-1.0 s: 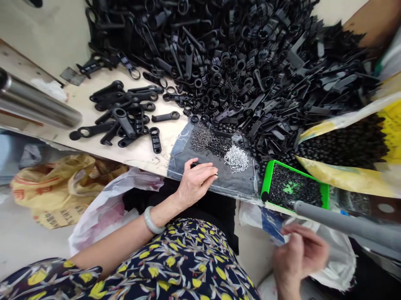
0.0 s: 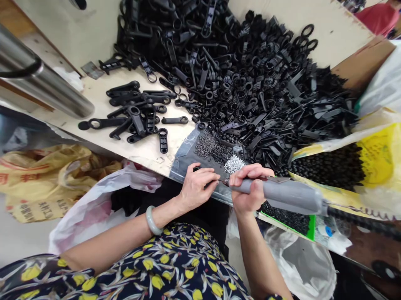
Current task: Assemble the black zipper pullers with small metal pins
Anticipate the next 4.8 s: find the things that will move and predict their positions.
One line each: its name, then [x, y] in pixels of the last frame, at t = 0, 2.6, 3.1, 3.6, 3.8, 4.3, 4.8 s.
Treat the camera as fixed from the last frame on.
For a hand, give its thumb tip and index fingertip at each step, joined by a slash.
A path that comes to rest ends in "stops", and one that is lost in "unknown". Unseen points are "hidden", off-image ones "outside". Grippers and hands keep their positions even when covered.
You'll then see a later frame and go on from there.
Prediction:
gray electric screwdriver: [282, 193] [320, 246] stops
black plastic zipper puller: [163, 140] [168, 139] [186, 159] [188, 163] [189, 165] [199, 173] [196, 181]
left hand: [217, 181]/[220, 180] [171, 150]/[160, 126] [189, 173]/[194, 165] [188, 176]/[196, 168] [190, 177]/[195, 172] [195, 186]/[207, 177] [206, 190]/[205, 182]

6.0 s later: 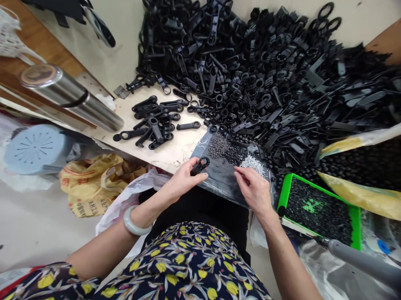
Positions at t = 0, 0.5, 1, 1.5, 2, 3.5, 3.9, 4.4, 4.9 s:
black plastic zipper puller: [200, 166] [218, 170] [210, 167] [207, 171] [206, 174] [207, 187] [207, 189] stops
left hand: [211, 174]/[208, 171] [220, 172]/[215, 176] [225, 170]/[220, 175] [223, 174]/[217, 177] [222, 176]/[216, 180] [212, 182]/[215, 188] [214, 185]/[212, 192] [213, 188]/[212, 197] [211, 187]/[211, 197]
right hand: [238, 174]/[233, 170] [224, 162]/[222, 163] [233, 169]/[230, 167] [223, 174]/[221, 172] [223, 179]/[220, 177] [217, 189]/[212, 184] [215, 190]/[208, 186] [215, 195]/[208, 188] [216, 194]/[210, 189]

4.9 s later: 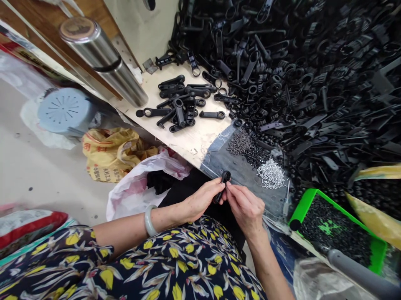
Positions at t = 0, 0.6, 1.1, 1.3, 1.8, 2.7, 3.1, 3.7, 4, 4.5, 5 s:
black plastic zipper puller: [222, 187] [221, 182] [220, 182] [220, 183] [218, 180] [234, 167] [239, 173] [237, 176] [235, 175] [228, 174] [237, 180]
flat black plastic cover strip: hidden hidden hidden hidden hidden [257, 176] [242, 186] [242, 189] hidden hidden hidden
left hand: [228, 184]/[226, 193] [227, 182]/[226, 191] [226, 182]/[222, 189] [223, 182]/[225, 186] [223, 173]/[229, 181] [236, 175]/[244, 165] [245, 179]/[247, 173] [245, 177]/[246, 182] [242, 176]/[245, 183] [235, 178]/[239, 181] [235, 184]/[245, 177]
right hand: [230, 191]/[225, 186] [226, 184]/[227, 189] [225, 185]/[223, 188] [226, 190]/[221, 188] [238, 182]/[230, 173] [266, 187]/[266, 184] [246, 189]/[245, 187] [240, 190]/[246, 194] [234, 189]/[236, 184] [230, 190]/[227, 177] [245, 188]/[240, 177]

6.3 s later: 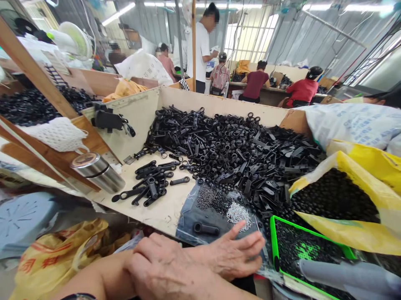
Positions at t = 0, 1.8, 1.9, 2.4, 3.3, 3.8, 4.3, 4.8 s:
black plastic zipper puller: [206, 229] [206, 229] [206, 229] [206, 229] [205, 230] [218, 232] [216, 230] [213, 234]
left hand: [247, 265]/[257, 260] [206, 216]/[205, 216] [207, 215]/[205, 216] [206, 207]/[205, 210] [209, 231]/[215, 228] [213, 234]/[219, 225] [209, 232]/[216, 222] [214, 232]/[216, 226]
right hand: [130, 285]/[136, 275] [228, 245]/[223, 237] [232, 230]/[227, 225] [224, 190]/[224, 190] [222, 194]/[219, 191] [221, 233]/[220, 226] [217, 231]/[216, 230] [217, 231]/[216, 231]

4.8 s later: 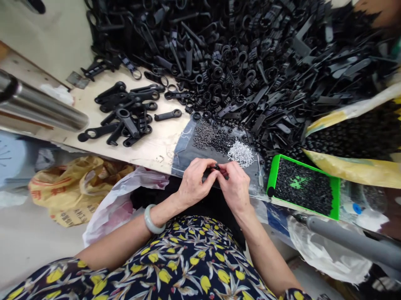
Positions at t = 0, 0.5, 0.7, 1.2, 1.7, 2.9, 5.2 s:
gray electric screwdriver: [356, 242] [356, 242] [356, 242] [356, 242] [356, 242] [366, 220] hidden
left hand: [214, 171]/[216, 166] [218, 171]/[221, 169] [220, 171]/[223, 168] [223, 172]/[223, 168] [222, 171]/[221, 171] [221, 170]/[222, 173] [212, 180]/[212, 177]
right hand: [217, 170]/[215, 170] [241, 171]/[237, 171] [237, 169]/[235, 171] [240, 169]/[238, 170] [225, 168]/[223, 171] [337, 207]/[362, 191] unknown

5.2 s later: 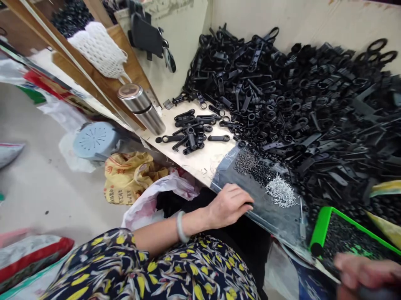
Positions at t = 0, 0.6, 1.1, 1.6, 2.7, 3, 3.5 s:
black plastic zipper puller: hidden [195, 146] [222, 156] [223, 171] [234, 168] stops
left hand: [253, 207]/[251, 204] [199, 148]/[196, 145] [220, 161]/[219, 160] [227, 182]/[224, 174] [258, 182]/[257, 182] [260, 189]/[255, 187] [261, 199]/[256, 199]

